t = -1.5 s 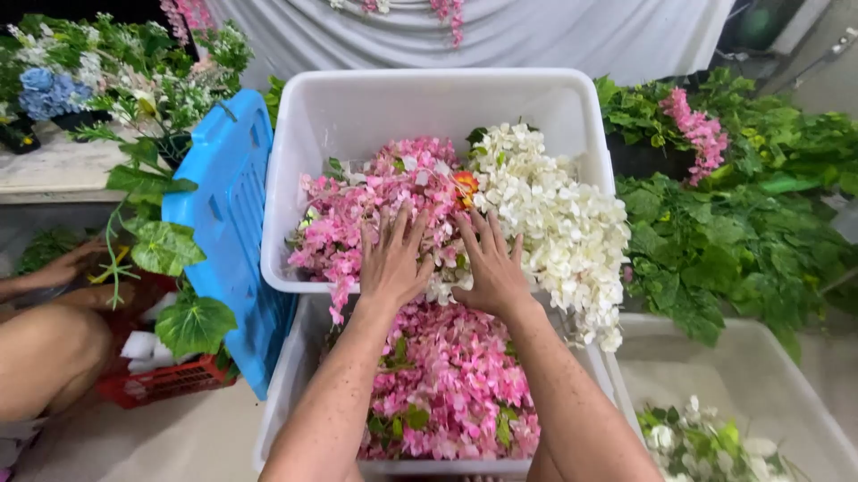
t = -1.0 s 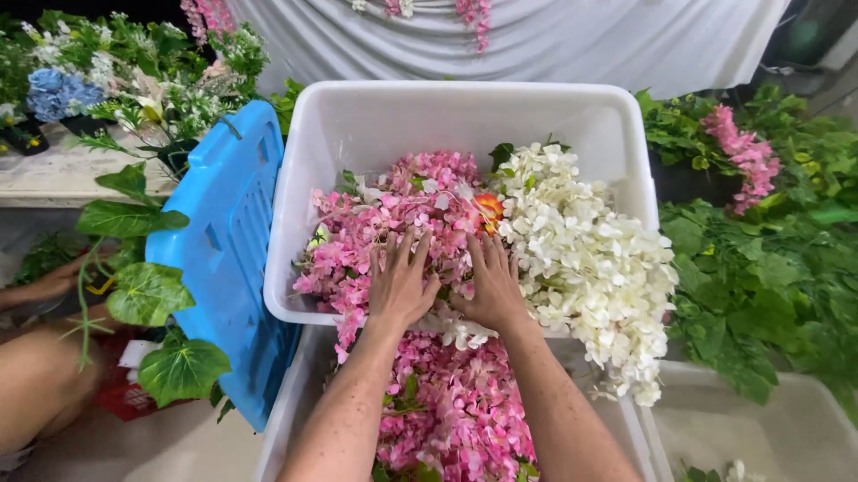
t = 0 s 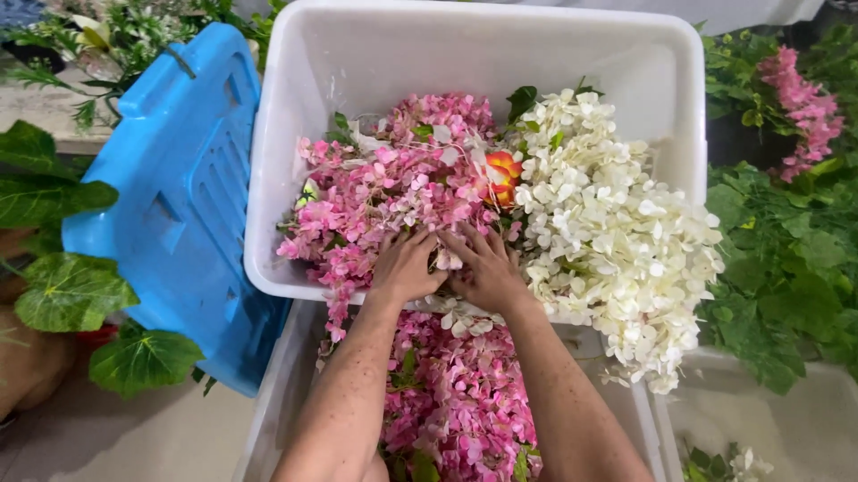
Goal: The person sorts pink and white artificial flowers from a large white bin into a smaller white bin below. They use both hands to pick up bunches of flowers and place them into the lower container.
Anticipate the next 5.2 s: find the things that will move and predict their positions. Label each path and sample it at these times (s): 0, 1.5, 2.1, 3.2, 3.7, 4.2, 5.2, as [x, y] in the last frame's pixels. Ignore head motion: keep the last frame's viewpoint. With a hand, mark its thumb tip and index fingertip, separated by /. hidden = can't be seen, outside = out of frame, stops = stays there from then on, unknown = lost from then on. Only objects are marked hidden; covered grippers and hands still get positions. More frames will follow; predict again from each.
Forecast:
pink artificial flower bunch: [422, 201] [427, 212] [421, 196] [436, 190] [407, 185] [411, 185] [436, 184]
left hand: [439, 276]/[436, 242] [408, 246]/[390, 224] [415, 235]/[414, 212] [401, 240]/[375, 207] [416, 215]/[388, 196] [405, 205]/[376, 187] [432, 247]/[445, 221]
right hand: [446, 283]/[439, 235] [465, 285]/[465, 246] [463, 274]/[473, 222] [512, 240]/[495, 221] [445, 311]/[446, 289] [445, 288]/[453, 293] [460, 262]/[456, 210]

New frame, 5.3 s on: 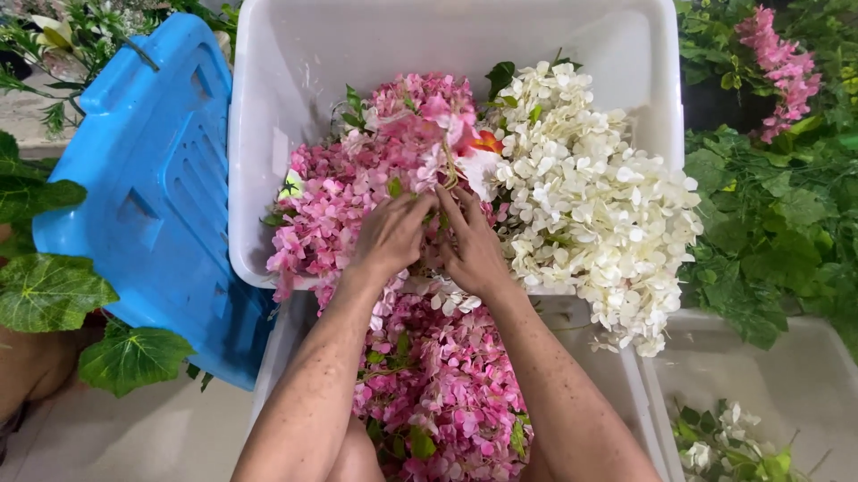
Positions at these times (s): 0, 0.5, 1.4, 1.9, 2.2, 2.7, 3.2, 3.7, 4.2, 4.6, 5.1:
pink artificial flower bunch: [422, 167] [435, 202] [424, 189] [411, 132] [406, 130] [403, 123] [438, 101] [420, 126] [495, 114] [517, 115] [535, 106]
left hand: [412, 221]/[436, 200] [424, 232]/[437, 189] [411, 201]/[375, 162] [422, 196]/[353, 153] [436, 204]/[352, 162] [428, 213]/[399, 197] [437, 181]/[439, 195] [453, 208]/[445, 176] [419, 254]/[422, 220] [394, 222]/[384, 194] [357, 186]/[370, 205]
right hand: [448, 242]/[437, 183] [461, 230]/[452, 210] [477, 204]/[468, 188] [489, 196]/[480, 192] [477, 200]/[465, 207] [467, 202]/[455, 209] [459, 208]/[447, 212] [438, 225]/[438, 218] [504, 197]/[505, 180] [525, 190]/[516, 194] [529, 177]/[518, 173]

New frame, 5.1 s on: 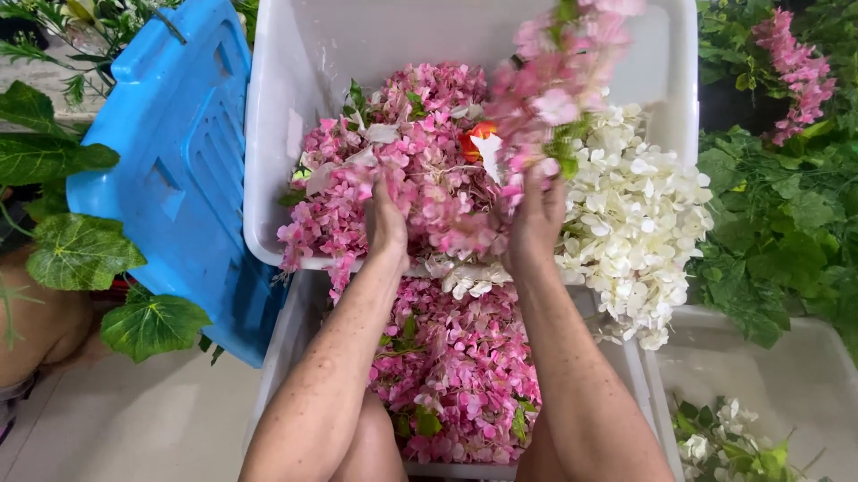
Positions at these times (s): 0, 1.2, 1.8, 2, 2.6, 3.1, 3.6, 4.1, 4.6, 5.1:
pink artificial flower bunch: [552, 94] [428, 132] [438, 199] [445, 204] [443, 195] [456, 217] [470, 247] [485, 302] [474, 330] [462, 359]
left hand: [376, 167]/[384, 188] [435, 207]/[434, 206] [422, 225]/[433, 209] [425, 209]/[444, 195] [411, 210]/[427, 178] [448, 283]/[464, 185] [428, 295]/[442, 254] [453, 361]/[465, 327] [445, 370]/[454, 345] [450, 404]/[452, 344]
right hand: [543, 163]/[532, 160] [423, 255]/[430, 236] [457, 250]/[447, 181] [457, 239]/[473, 169] [452, 218]/[465, 168] [490, 229]/[484, 200] [514, 309]/[528, 270] [536, 390]/[548, 329] [515, 398]/[514, 342] [482, 395]/[482, 341]

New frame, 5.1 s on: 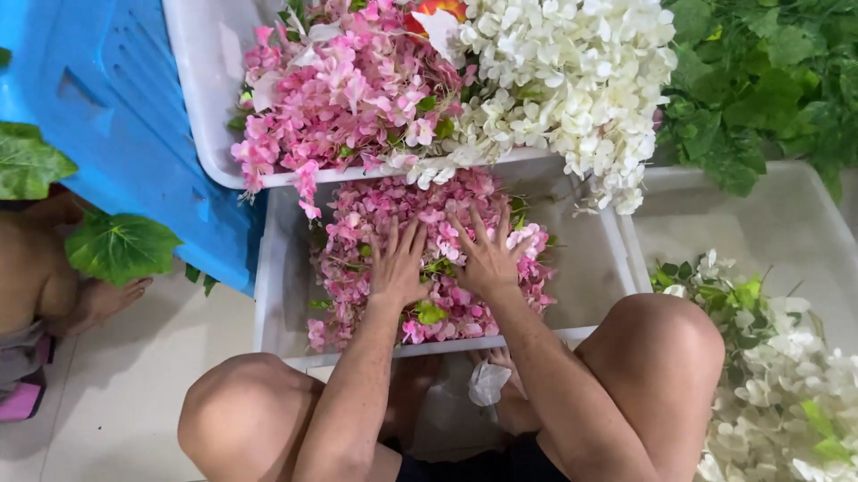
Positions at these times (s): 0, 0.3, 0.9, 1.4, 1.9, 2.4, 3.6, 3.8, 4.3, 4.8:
pink artificial flower bunch: [445, 254] [438, 266] [436, 272] [437, 272] [435, 263] stops
left hand: [428, 283]/[423, 226] [430, 281]/[427, 228] [424, 270]/[422, 227] [422, 271]/[423, 229] [429, 276]/[426, 227] [434, 242]/[430, 185] [350, 69]/[344, 21] [348, 88]/[348, 40] [352, 78]/[355, 63] [346, 65]/[338, 19]
right hand: [456, 268]/[450, 215] [449, 271]/[447, 226] [441, 264]/[440, 227] [442, 268]/[443, 230] [443, 273]/[449, 222] [445, 246]/[454, 182] [374, 74]/[367, 9] [380, 107]/[365, 46] [387, 98]/[381, 60] [394, 84]/[382, 72]

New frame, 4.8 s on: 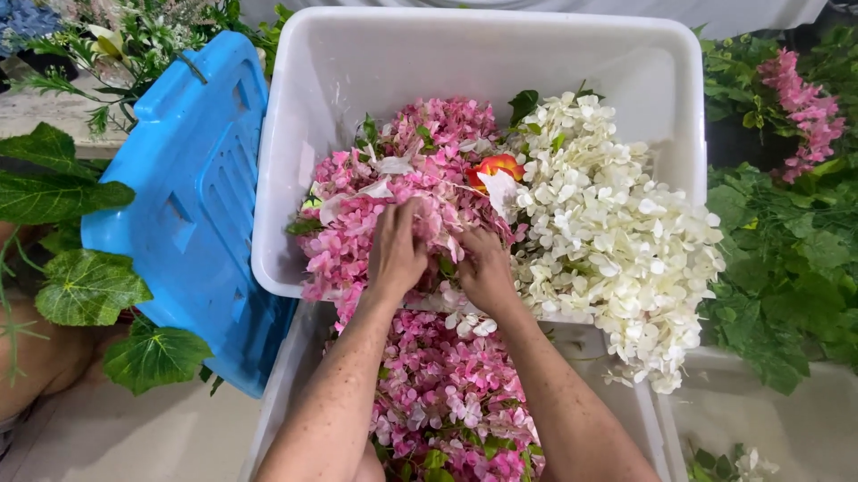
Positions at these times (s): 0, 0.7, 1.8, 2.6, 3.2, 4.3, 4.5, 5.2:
pink flower sprig with green leaves: [432, 214] [442, 205] [459, 212] [469, 195] [465, 202] [494, 196] [512, 211] [506, 212]
left hand: [419, 239]/[421, 203] [440, 226]/[441, 200] [422, 224]/[424, 213] [449, 264]/[465, 239] [444, 239]/[446, 252] [428, 258]/[441, 225] [438, 264]/[441, 225] [448, 262]/[453, 249]
right hand: [461, 261]/[452, 250] [461, 239]/[454, 232] [483, 231]/[485, 205] [476, 235]/[464, 227] [461, 248]/[486, 198] [469, 238]/[465, 232] [495, 223]/[492, 225] [498, 218]/[488, 225]

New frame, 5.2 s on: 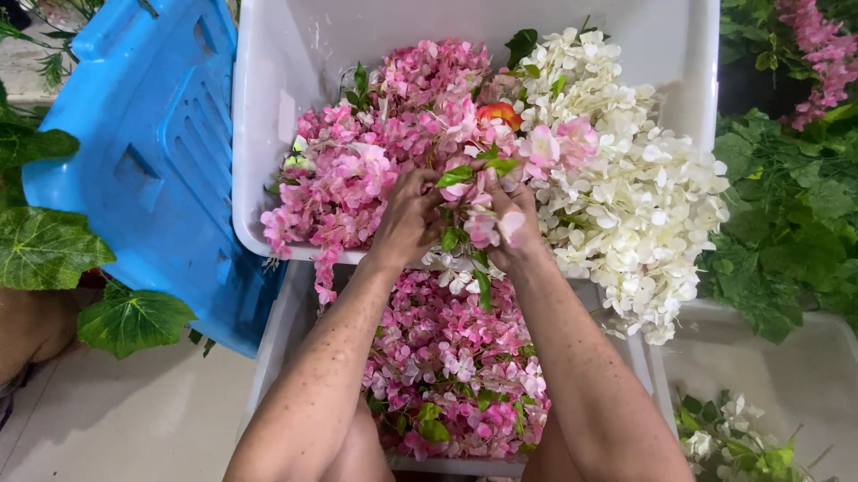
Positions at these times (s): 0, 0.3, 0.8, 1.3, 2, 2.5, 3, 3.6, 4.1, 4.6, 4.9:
pink flower sprig with green leaves: [503, 163] [487, 139] [404, 138] [416, 139] [369, 147] [383, 105] [357, 102] [422, 82] [512, 116] [519, 102] [522, 110]
left hand: [441, 220]/[446, 206] [433, 198]/[440, 183] [372, 154]/[394, 170] [370, 152]/[390, 167] [446, 181]/[441, 185] [472, 197]/[479, 183] [422, 165]/[441, 156] [439, 167]/[445, 147] [460, 196]/[453, 213] [412, 173]/[408, 213] [411, 176]/[404, 218]
right hand: [494, 170]/[483, 178] [477, 167]/[484, 134] [465, 213]/[452, 182] [452, 214]/[452, 198] [451, 182]/[458, 186] [466, 172]/[461, 182] [451, 223]/[452, 196] [463, 199]/[466, 179] [509, 176]/[573, 131] [499, 171]/[602, 133] [524, 164]/[612, 128]

